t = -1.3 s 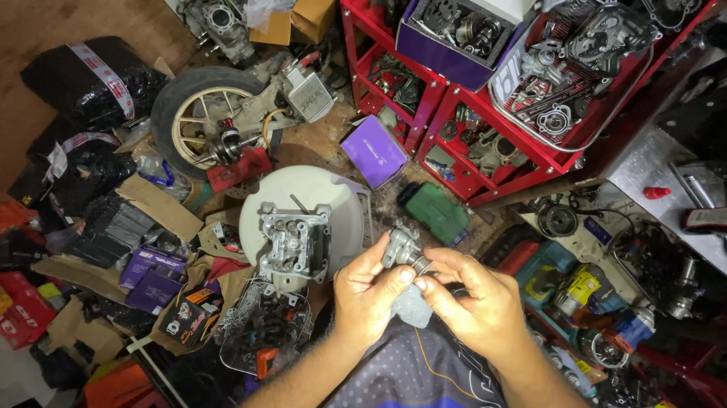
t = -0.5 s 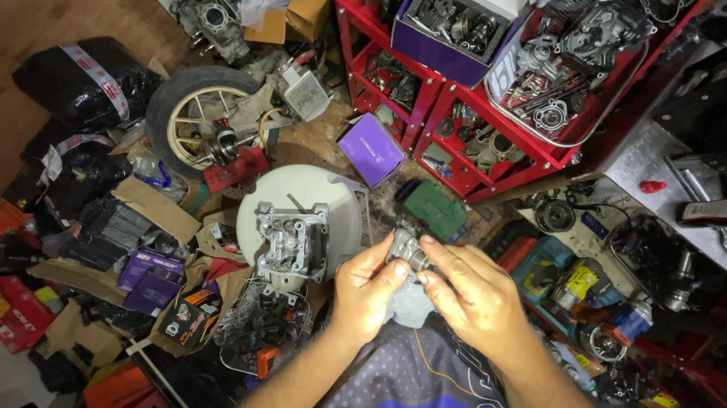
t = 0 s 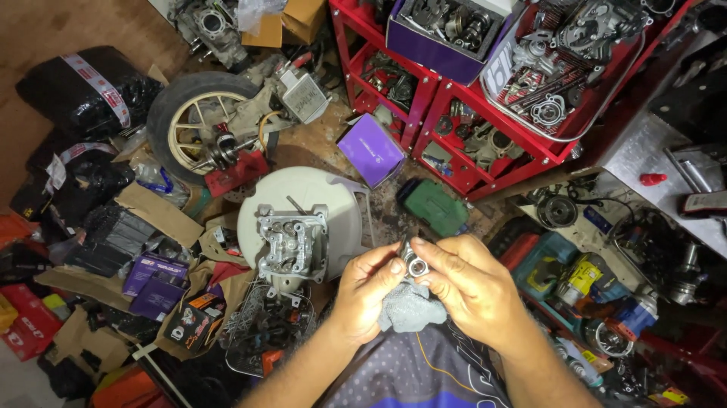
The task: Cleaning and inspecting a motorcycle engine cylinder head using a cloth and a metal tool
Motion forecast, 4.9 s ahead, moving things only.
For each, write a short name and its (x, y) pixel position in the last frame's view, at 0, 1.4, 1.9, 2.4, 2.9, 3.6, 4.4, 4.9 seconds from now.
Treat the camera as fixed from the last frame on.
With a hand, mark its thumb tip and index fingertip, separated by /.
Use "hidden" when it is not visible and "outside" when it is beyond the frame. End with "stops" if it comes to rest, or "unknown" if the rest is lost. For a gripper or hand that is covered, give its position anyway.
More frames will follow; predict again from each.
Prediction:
metal camshaft assembly: (413, 261) (418, 274) (423, 268) (423, 262) (419, 258) (383, 259) (434, 278) (428, 290)
grey-blue cloth: (411, 308) (416, 321) (416, 314) (418, 311) (415, 311) (384, 303) (412, 300) (409, 313)
left hand: (403, 266)/(410, 248) (418, 297)/(425, 273) (419, 292)/(425, 262) (421, 287)/(417, 243) (431, 296)/(411, 238) (398, 286)/(372, 246) (448, 305)/(421, 263) (438, 314)/(415, 278)
right hand: (427, 277)/(419, 242) (433, 292)/(427, 252) (434, 291)/(429, 251) (443, 282)/(438, 248) (437, 276)/(432, 255) (410, 272)/(422, 215) (455, 300)/(443, 245) (450, 309)/(425, 261)

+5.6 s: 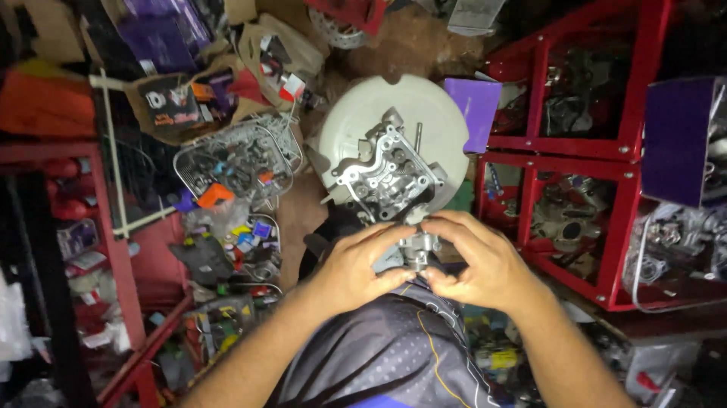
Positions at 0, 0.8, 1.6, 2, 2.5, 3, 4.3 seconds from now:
metal camshaft assembly: (417, 248) (404, 184) (407, 184) (408, 184) (407, 182) (406, 181) (419, 192)
grey-blue cloth: (389, 261) (395, 205) (398, 204) (397, 205) (400, 205) hidden (397, 210)
left hand: (411, 271)/(415, 228) (406, 197)/(395, 173) (409, 197)/(396, 173) (412, 198)/(396, 175) (413, 195)/(396, 176) (412, 195)/(397, 175) (427, 219)/(406, 185)
right hand: (424, 265)/(424, 224) (415, 192)/(399, 168) (417, 187)/(398, 167) (417, 184)/(402, 167) (416, 193)/(398, 165) (415, 189)/(399, 164) (441, 205)/(413, 171)

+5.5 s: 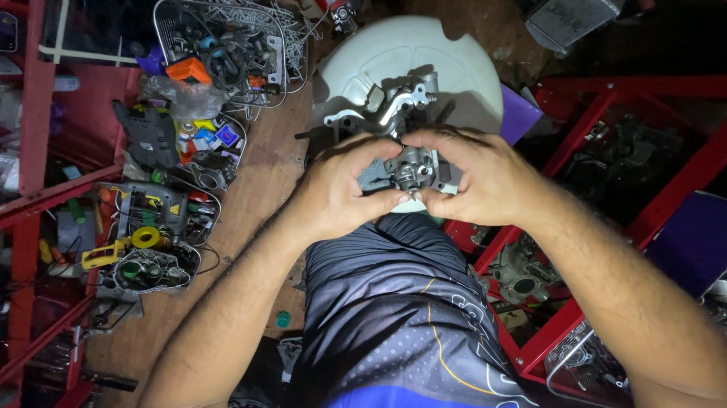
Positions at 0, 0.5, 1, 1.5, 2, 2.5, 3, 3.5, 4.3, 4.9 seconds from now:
metal camshaft assembly: (411, 169) (406, 173) (413, 187) (415, 194) (419, 189) (420, 191) (421, 196) (412, 162) (401, 173) (397, 167)
grey-blue cloth: (374, 178) (376, 190) (381, 204) (376, 205) (380, 207) (383, 208) (385, 208) (397, 197) (387, 209) (382, 190)
left hand: (401, 197)/(400, 151) (400, 194)/(399, 150) (410, 207)/(410, 165) (408, 218)/(405, 171) (403, 223)/(425, 219) (407, 225)/(423, 203) (415, 222)/(414, 169) (399, 184)/(405, 137) (391, 189)/(393, 156) (388, 185)/(385, 146)
right hand: (422, 200)/(410, 144) (422, 189)/(410, 147) (421, 206)/(416, 160) (425, 221)/(419, 161) (429, 220)/(423, 151) (427, 229)/(424, 163) (431, 222)/(431, 163) (423, 177)/(417, 133) (410, 190)/(402, 155) (403, 181)/(397, 146)

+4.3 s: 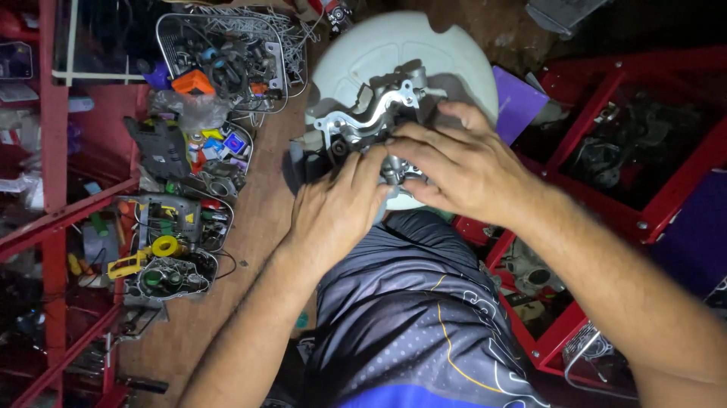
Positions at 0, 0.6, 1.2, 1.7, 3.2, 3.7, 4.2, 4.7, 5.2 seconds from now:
grey-blue cloth: (384, 205) (378, 186) (374, 182) hidden hidden (386, 192) (380, 184) (387, 195) (390, 192)
left hand: (387, 185)/(387, 151) (384, 180)/(378, 142) (393, 174)/(384, 142) (380, 174)/(380, 137) (388, 174)/(387, 136) (398, 176)/(384, 140) (406, 186)/(382, 138) (398, 182)/(381, 150) (405, 181)/(380, 154)
right hand: (403, 184)/(393, 149) (397, 176)/(389, 142) (401, 173)/(395, 138) (405, 171)/(397, 139) (407, 166)/(401, 138) (412, 178)/(398, 133) (408, 184)/(397, 129) (401, 176)/(393, 131) (411, 152)/(397, 130)

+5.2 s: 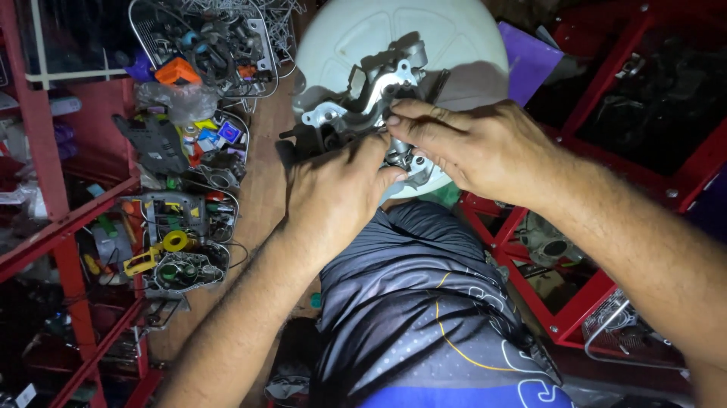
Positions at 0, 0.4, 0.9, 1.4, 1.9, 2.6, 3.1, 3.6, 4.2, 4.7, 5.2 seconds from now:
metal camshaft assembly: (399, 150) (399, 150) (396, 148) (401, 146) (397, 144) (391, 122) (394, 120) (383, 143) (405, 154) (402, 160) (409, 223)
grey-blue cloth: (393, 188) (390, 192) (384, 193) (391, 191) (371, 196) (352, 174) (353, 178) (358, 191) hidden hidden hidden
left hand: (408, 174)/(378, 147) (400, 177)/(377, 149) (394, 170)/(384, 131) (398, 168)/(386, 130) (381, 165)/(361, 100) (369, 134)/(370, 112) (375, 135)/(369, 115) (368, 159)/(356, 121) (408, 175)/(399, 151) (401, 190)/(379, 175) (400, 249)/(404, 216)
right hand: (413, 145)/(395, 121) (412, 153)/(395, 126) (396, 175)/(404, 131) (400, 173)/(405, 123) (392, 166)/(421, 102) (397, 141)/(417, 102) (391, 141)/(416, 103) (395, 166)/(388, 107) (399, 173)/(391, 127) (419, 185)/(411, 125) (423, 219)/(400, 176)

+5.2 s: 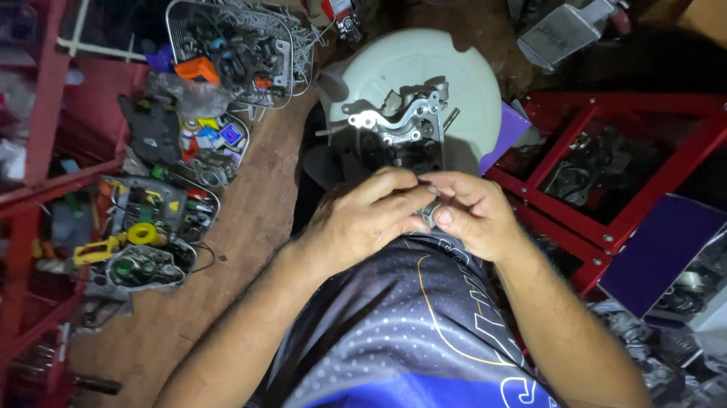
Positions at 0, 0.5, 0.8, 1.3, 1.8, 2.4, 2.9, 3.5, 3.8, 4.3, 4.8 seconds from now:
metal camshaft assembly: (429, 210) (433, 233) (429, 241) (433, 254) (437, 268) (442, 265) (442, 249) (439, 226) (439, 222) (431, 175) (426, 163)
left hand: (428, 221)/(434, 197) (442, 267)/(452, 206) (419, 279)/(432, 215) (420, 289)/(434, 230) (422, 285)/(444, 245) (428, 283)/(445, 242) (422, 269)/(447, 224) (425, 250)/(432, 217) (424, 246)/(427, 214) (418, 197)/(423, 156) (414, 176)/(410, 141)
right hand: (437, 211)/(420, 178) (444, 253)/(430, 200) (427, 278)/(448, 215) (433, 281)/(448, 231) (439, 299)/(465, 232) (455, 289)/(450, 245) (447, 272)/(450, 225) (440, 258)/(441, 196) (437, 251)/(439, 187) (436, 196)/(435, 156) (438, 168)/(429, 143)

